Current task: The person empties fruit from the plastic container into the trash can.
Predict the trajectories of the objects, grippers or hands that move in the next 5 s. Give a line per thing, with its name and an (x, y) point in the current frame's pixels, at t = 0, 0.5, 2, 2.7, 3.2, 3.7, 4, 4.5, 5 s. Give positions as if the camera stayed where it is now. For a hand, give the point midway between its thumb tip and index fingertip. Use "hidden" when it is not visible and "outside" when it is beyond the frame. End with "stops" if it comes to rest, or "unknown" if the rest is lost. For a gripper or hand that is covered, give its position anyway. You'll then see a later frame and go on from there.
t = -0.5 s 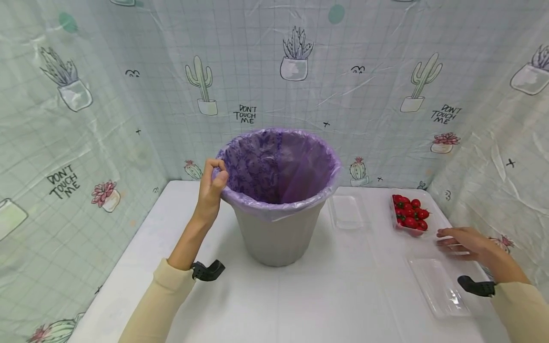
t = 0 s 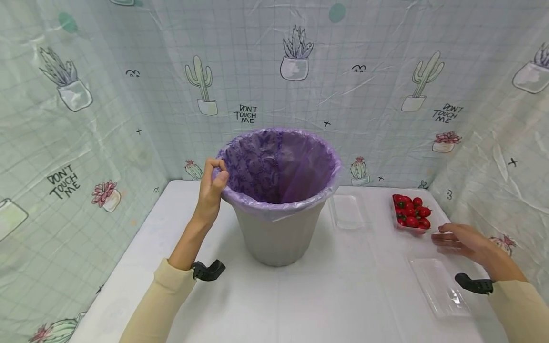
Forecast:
clear plastic container: (412, 216) (419, 217) (410, 187) (392, 158) (384, 137) (370, 127) (359, 127) (342, 121) (332, 118)
red cherry tomatoes: (412, 212) (417, 212) (407, 184) (391, 153) (381, 135) (367, 129) (356, 130) (339, 124) (330, 121)
right hand: (439, 231) (442, 222) (438, 189) (430, 158) (428, 143) (415, 133) (403, 132) (387, 127) (375, 122)

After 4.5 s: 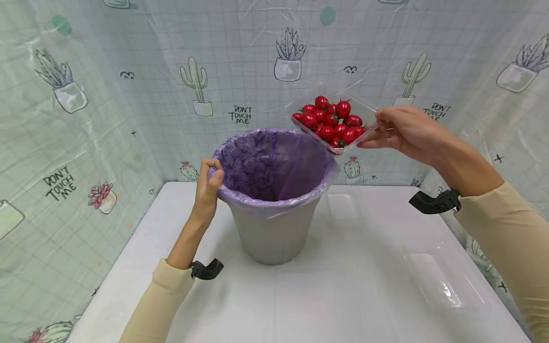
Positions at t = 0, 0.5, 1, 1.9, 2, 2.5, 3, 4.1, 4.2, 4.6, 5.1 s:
clear plastic container: (333, 120) (323, 117) (319, 118) (313, 116) (312, 115) (308, 111) (306, 110) (302, 110) stops
red cherry tomatoes: (329, 122) (320, 120) (317, 122) (311, 118) (311, 117) (308, 113) (306, 112) (302, 111) stops
right hand: (377, 125) (365, 121) (361, 121) (354, 116) (354, 115) (350, 111) (348, 108) (342, 108) stops

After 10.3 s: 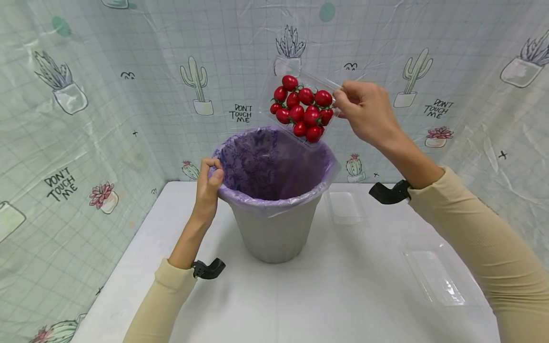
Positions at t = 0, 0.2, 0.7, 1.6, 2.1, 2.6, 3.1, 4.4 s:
red cherry tomatoes: (302, 109) (301, 108) (301, 109) (299, 117) (305, 110) (304, 111) (303, 124) (303, 127)

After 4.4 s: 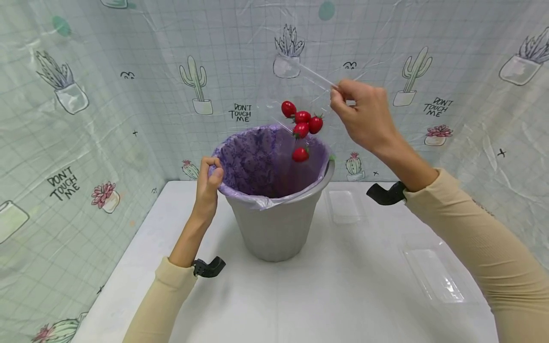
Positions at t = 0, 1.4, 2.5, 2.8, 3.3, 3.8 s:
clear plastic container: (297, 100) (297, 98) (296, 99) (297, 92) (320, 83) (354, 93)
right hand: (334, 97) (330, 97) (333, 103) (339, 101) (361, 93) (399, 107)

